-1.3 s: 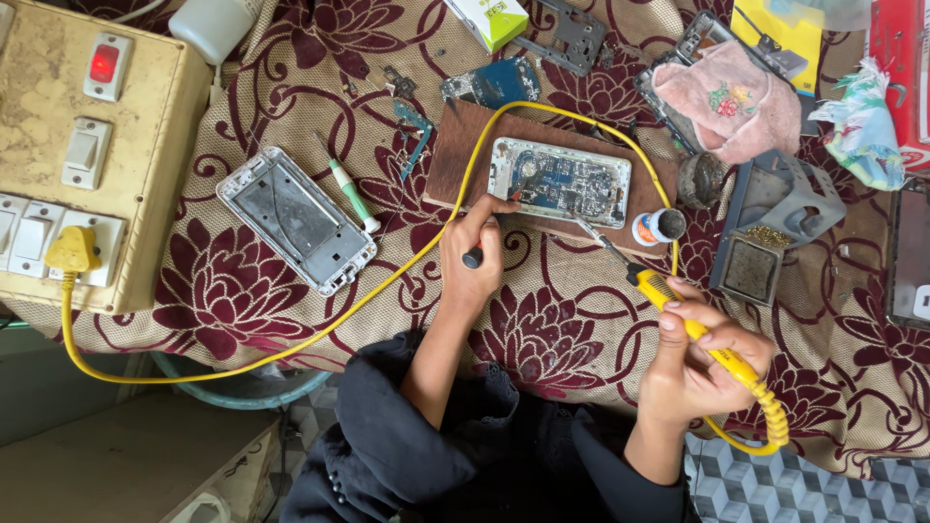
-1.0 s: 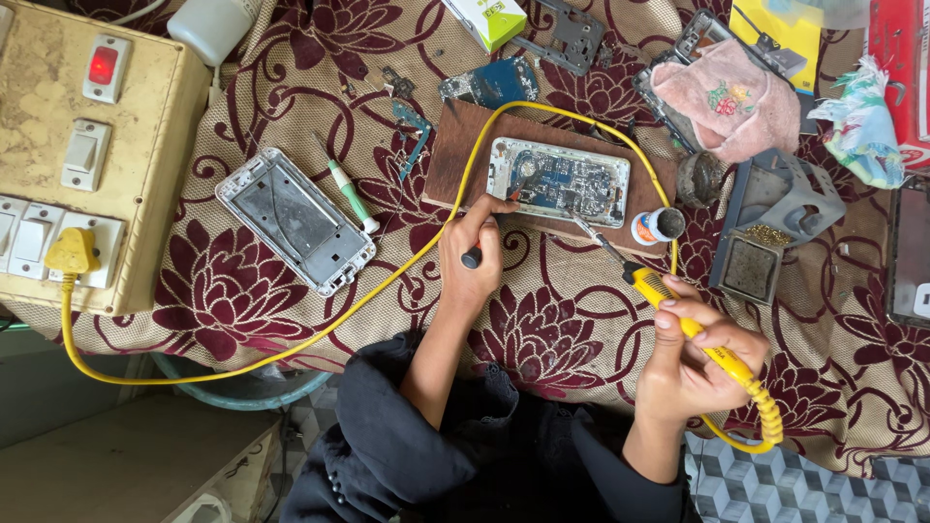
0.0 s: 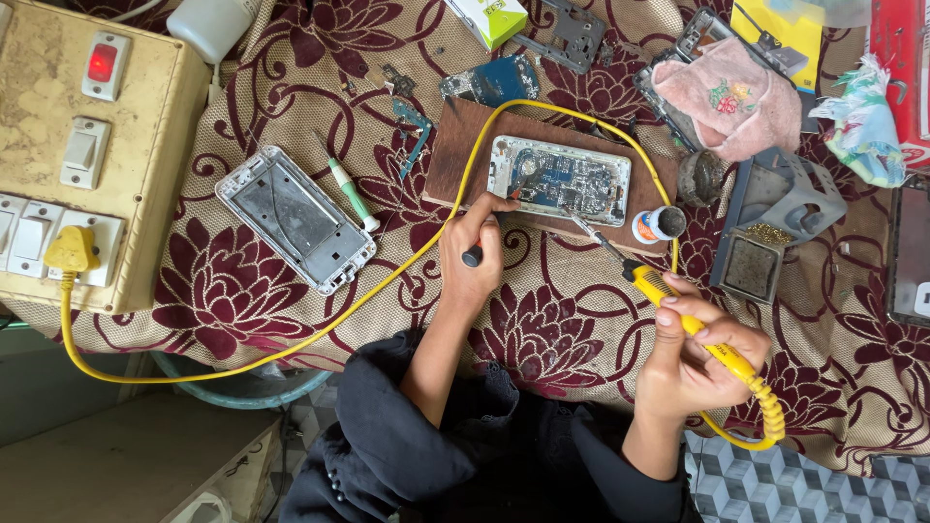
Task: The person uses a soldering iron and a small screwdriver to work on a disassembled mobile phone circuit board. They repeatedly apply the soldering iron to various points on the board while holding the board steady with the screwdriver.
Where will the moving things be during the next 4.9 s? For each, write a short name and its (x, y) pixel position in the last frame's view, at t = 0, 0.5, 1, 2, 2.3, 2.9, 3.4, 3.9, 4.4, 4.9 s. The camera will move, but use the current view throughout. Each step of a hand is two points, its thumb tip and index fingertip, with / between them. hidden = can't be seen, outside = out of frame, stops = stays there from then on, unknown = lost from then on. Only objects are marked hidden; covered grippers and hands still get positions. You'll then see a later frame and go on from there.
yellow soldering iron: (668, 301) (671, 300) (807, 343) (775, 246) (778, 244) (764, 253) (756, 266) (814, 350) (689, 298) (682, 295)
right hand: (673, 303)/(708, 327) (678, 304)/(710, 330) (821, 346)/(871, 374) (772, 236)/(823, 242) (779, 234)/(836, 243) (763, 242)/(808, 260) (760, 257)/(801, 275) (838, 358)/(886, 387) (695, 302)/(730, 330) (686, 301)/(722, 324)

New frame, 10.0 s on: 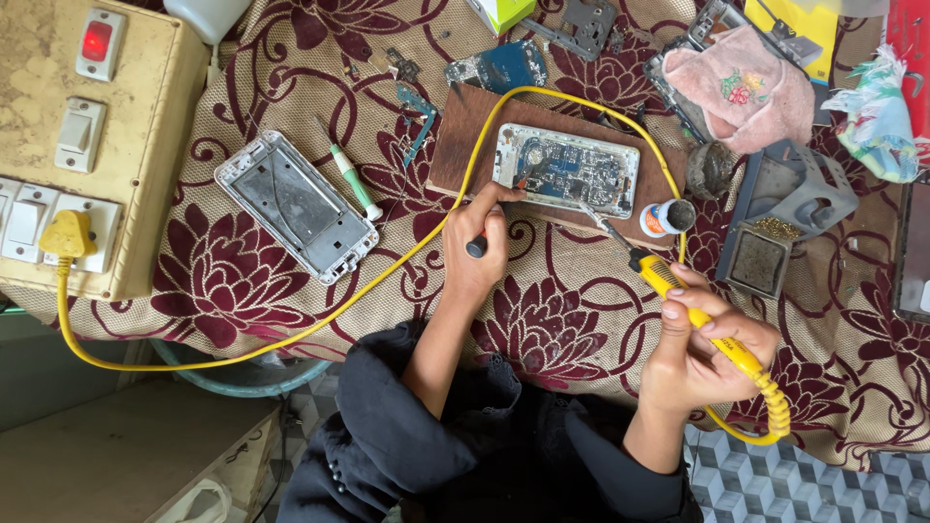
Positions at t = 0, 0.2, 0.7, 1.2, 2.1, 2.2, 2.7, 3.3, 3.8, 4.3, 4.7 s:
yellow soldering iron: (676, 291) (672, 290) (713, 295) (725, 292) (768, 270) (766, 271) (775, 277) (754, 295) (719, 282) stops
right hand: (680, 294)/(714, 317) (676, 295)/(710, 317) (717, 304)/(757, 336) (739, 300)/(773, 331) (769, 259)/(808, 285) (771, 260)/(810, 288) (778, 267)/(820, 295) (777, 300)/(813, 339) (727, 282)/(763, 314) stops

